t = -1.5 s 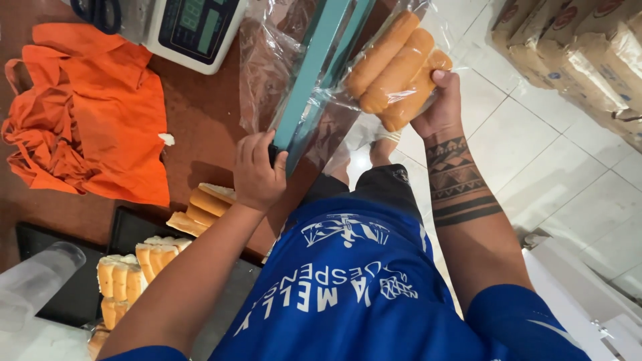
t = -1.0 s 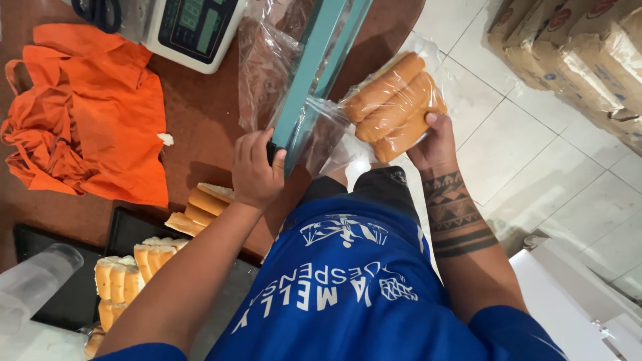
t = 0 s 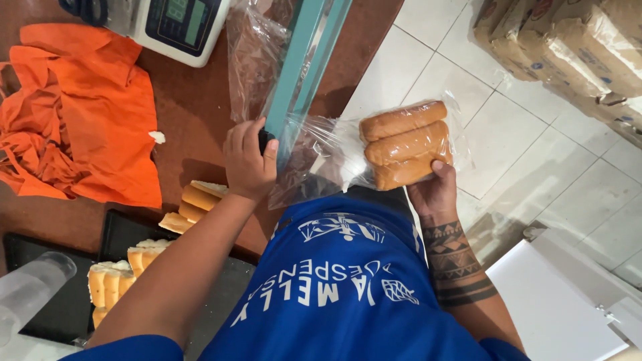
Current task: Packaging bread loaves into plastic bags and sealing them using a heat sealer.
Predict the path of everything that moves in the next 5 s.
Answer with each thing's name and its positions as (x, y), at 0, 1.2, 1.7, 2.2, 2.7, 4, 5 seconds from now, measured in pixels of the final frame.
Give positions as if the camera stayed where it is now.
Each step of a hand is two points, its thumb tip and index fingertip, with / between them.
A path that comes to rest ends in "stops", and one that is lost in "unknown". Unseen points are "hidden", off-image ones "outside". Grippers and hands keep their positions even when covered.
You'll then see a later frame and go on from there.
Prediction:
clear plastic bag with bread rolls: (381, 150) (473, 191) (473, 207) (499, 275) outside outside outside
teal heat sealer: (303, 70) (303, 55) stops
left hand: (274, 142)/(264, 117) (266, 160)/(241, 119) (335, 238)/(339, 224) (388, 328)/(385, 314) outside outside outside/(215, 356)
right hand: (439, 159)/(424, 133) (555, 205)/(540, 161) (593, 139)/(538, 78) (565, 88)/(463, 79) (474, 153)/(399, 151) (298, 277)/(295, 272) (222, 277)/(228, 264)

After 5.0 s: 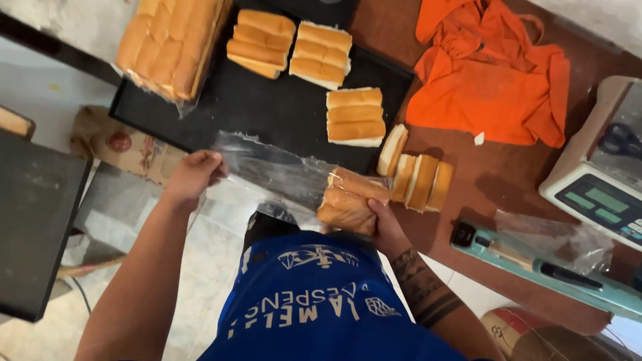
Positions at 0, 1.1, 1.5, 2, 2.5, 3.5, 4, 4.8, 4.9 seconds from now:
clear plastic bag with bread rolls: (309, 186) (260, 146) (259, 131) (278, 128) stops
stack of bread rolls: (355, 116) (355, 116) (355, 116) (355, 116) (349, 106) (356, 115) (368, 106) (311, 164) (290, 163)
left hand: (220, 154)/(224, 161) (229, 124)/(231, 127) (225, 122)/(227, 125) (215, 136)/(210, 121) (204, 144)/(188, 113) (350, 114)/(334, 106) (358, 100)/(347, 86) (300, 167)/(295, 131) (279, 165)/(279, 129)
right hand: (370, 194)/(360, 189) (342, 188)/(365, 187) (406, 200)/(413, 204) (420, 148)/(429, 147) (364, 119)/(377, 100) (360, 108)/(385, 100) (381, 105)/(400, 96) (337, 153)/(345, 143) (314, 158)/(327, 145)

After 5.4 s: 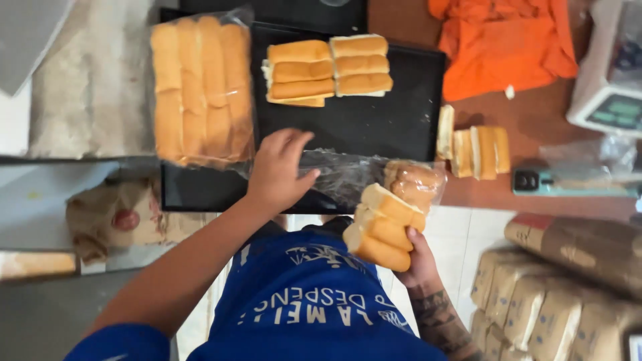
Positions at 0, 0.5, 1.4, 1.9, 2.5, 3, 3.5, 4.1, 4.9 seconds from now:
clear plastic bag with bread rolls: (366, 175) (374, 185) (395, 172) (394, 167) (386, 165) (401, 173) (400, 172) (396, 169) (395, 169)
stack of bread rolls: (384, 228) (401, 233) (433, 162) (395, 267) (364, 293) (347, 291) (342, 254) (357, 247) (362, 234)
left hand: (320, 170)/(313, 137) (324, 164)/(322, 160) (340, 193)/(337, 194) (330, 227)/(352, 215) (328, 213)/(326, 212) (360, 214)/(365, 213) (363, 219)/(364, 216) (343, 211)/(345, 208) (349, 213)/(351, 216)
right hand: (409, 224)/(393, 211) (425, 239)/(408, 225) (467, 162)/(449, 153) (422, 276)/(409, 261) (390, 309)/(377, 291) (373, 307)/(362, 287) (369, 268)/(361, 256) (385, 262)/(375, 251) (392, 249)/(380, 241)

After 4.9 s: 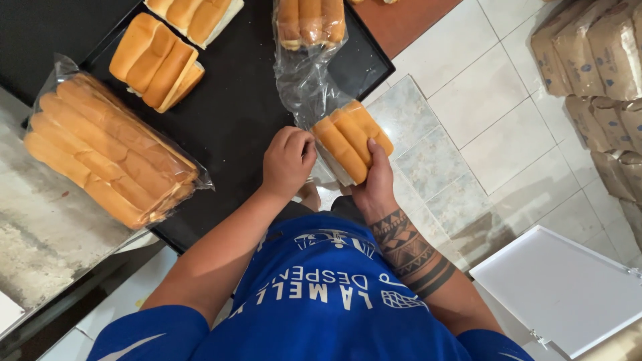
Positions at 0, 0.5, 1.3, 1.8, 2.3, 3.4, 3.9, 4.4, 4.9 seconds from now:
clear plastic bag with bread rolls: (309, 60) (312, 65) (309, 42) (306, 48) (311, 54) (317, 40) (312, 38) (309, 44) (311, 48)
stack of bread rolls: (351, 142) (348, 134) (338, 136) (339, 144) (336, 135) (322, 140) (318, 121) stops
left hand: (307, 140)/(310, 140) (313, 147)/(314, 147) (343, 94)/(344, 101) (355, 107)/(350, 108) (310, 111)/(281, 84) (314, 123)/(306, 117) (282, 107)/(293, 105) (288, 131)/(290, 116) (287, 128)/(292, 126)
right hand: (369, 136)/(363, 136) (365, 128)/(365, 130) (348, 138)/(355, 132) (341, 138)/(348, 128) (348, 140)/(353, 129) (349, 130)/(352, 143) (352, 127)/(353, 142) (354, 125)/(349, 140) (351, 124)/(349, 137)

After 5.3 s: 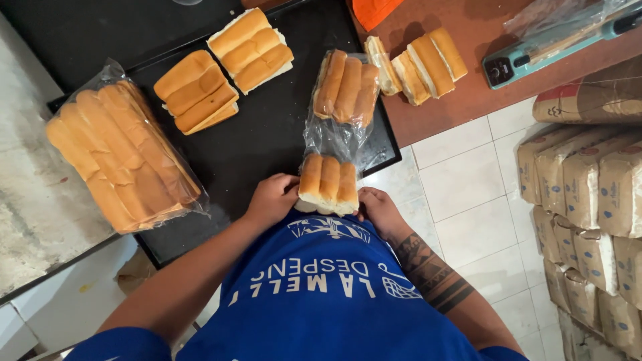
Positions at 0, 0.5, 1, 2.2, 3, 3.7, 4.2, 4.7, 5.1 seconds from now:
clear plastic bag with bread rolls: (338, 128) (340, 129) (335, 133) (307, 132) (318, 132) (317, 134) (314, 136) (310, 145) (312, 143)
stack of bread rolls: (328, 185) (332, 182) (326, 178) (295, 162) (303, 163) (300, 162) (297, 164) (293, 168) (293, 169)
left hand: (303, 185)/(303, 181) (295, 191)/(294, 194) (277, 206)/(274, 213) (245, 178)/(255, 182) (254, 178)/(260, 174) (269, 182)/(272, 179) (250, 187)/(262, 184) (237, 187)/(248, 186) (248, 171)/(254, 173)
right hand: (358, 196)/(350, 202) (362, 202)/(358, 211) (353, 213)/(354, 221) (331, 172)/(330, 153) (330, 186)/(325, 159) (341, 177)/(339, 161) (353, 83)/(362, 66) (349, 98)/(359, 84) (334, 95)/(350, 87)

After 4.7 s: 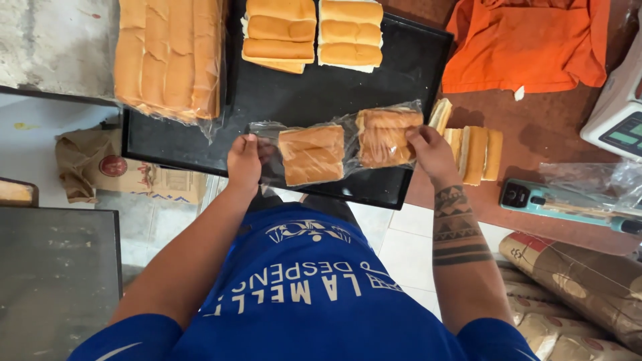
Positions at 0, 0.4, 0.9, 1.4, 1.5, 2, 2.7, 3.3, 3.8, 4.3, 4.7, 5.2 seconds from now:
clear plastic bag with bread rolls: (341, 145) (343, 145) (343, 148) (351, 136) (364, 138) (420, 171) (443, 244) (465, 312) (536, 349) (582, 319) (551, 299) (567, 298)
stack of bread rolls: (312, 154) (311, 155) (311, 153) (329, 134) (342, 142) (403, 185) (434, 265) (463, 340) outside (582, 336) (555, 316) (572, 311)
clear plastic scrap: (594, 178) (594, 178) (594, 178) (594, 178) (594, 178) (594, 178) (594, 178) (594, 178) (594, 178) (594, 178) (594, 178) (598, 156)
left hand: (252, 135)/(261, 141) (270, 129)/(272, 134) (261, 124)/(272, 138) (330, 95)/(317, 107) (371, 106)/(350, 115) (482, 200)/(479, 195) (613, 353)/(596, 336) (604, 286)/(558, 261) (597, 284)/(572, 287) (581, 234)/(549, 237) outside/(635, 159) outside/(638, 145)
right hand: (401, 132)/(413, 126) (393, 120)/(406, 123) (391, 136)/(403, 126) (403, 137)/(403, 129) (409, 137)/(393, 132) (438, 149)/(391, 133) (479, 294)/(455, 208) (465, 353)/(440, 313) outside/(517, 328) (635, 359)/(571, 310) (593, 336)/(544, 306) (611, 326)/(556, 298)

